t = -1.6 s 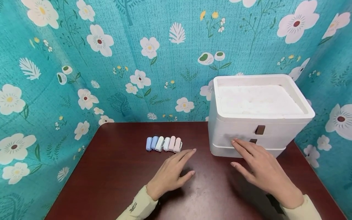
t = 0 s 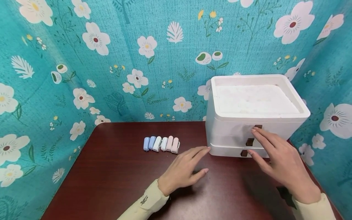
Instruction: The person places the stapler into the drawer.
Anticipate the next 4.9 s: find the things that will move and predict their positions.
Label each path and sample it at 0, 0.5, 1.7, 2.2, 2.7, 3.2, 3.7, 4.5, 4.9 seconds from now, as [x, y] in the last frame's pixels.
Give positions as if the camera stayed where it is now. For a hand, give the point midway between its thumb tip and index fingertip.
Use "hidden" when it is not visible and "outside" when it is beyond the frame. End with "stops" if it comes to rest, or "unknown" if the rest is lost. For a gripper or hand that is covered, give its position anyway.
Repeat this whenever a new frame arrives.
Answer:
left hand: [212, 159] [215, 158] [225, 153] [230, 151] [235, 153] [236, 150] [241, 149] unknown
right hand: [254, 143] [258, 141] [274, 132] [279, 130] [286, 126] [290, 123] [300, 117] [307, 113] [308, 113]

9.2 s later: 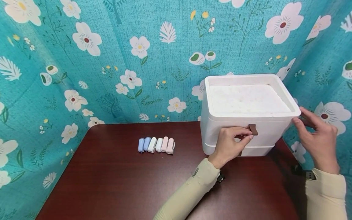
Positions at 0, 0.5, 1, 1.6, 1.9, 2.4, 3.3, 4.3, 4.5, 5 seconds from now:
white plastic drawer with brown pull tab: [251, 125] [252, 126] [253, 127] [254, 130] [256, 132] [258, 133] [263, 144] stops
left hand: [256, 135] [257, 138] [257, 139] [259, 143] [260, 146] [262, 149] [274, 169] [277, 177] stops

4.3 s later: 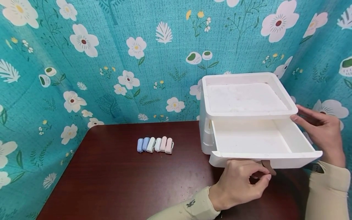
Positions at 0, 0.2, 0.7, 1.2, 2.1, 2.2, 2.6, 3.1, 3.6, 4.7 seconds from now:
left hand: [273, 175] [272, 176] [270, 175] [261, 164] [231, 143] [227, 142] [211, 135] [193, 130] [182, 130] [173, 138]

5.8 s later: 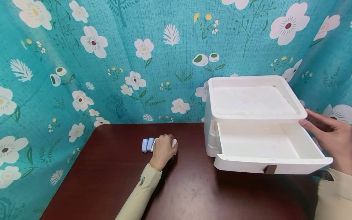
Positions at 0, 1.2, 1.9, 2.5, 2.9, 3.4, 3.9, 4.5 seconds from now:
pink mini stapler: [175, 145] [177, 145] [181, 143] [188, 136] [199, 128] [216, 119] [232, 115] [258, 118]
left hand: [177, 143] [179, 146] [182, 142] [190, 134] [199, 127] [215, 116] [234, 113] [262, 117]

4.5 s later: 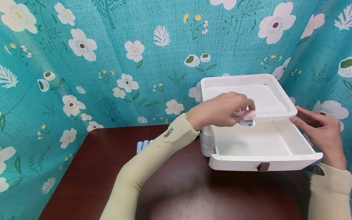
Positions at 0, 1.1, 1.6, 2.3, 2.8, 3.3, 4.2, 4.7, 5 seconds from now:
pink mini stapler: [247, 117] [278, 139] [277, 143] [274, 140] [272, 138] stops
left hand: [253, 115] [293, 134] [296, 138] [296, 138] [305, 133] [299, 116] [245, 111] [215, 112] [201, 116]

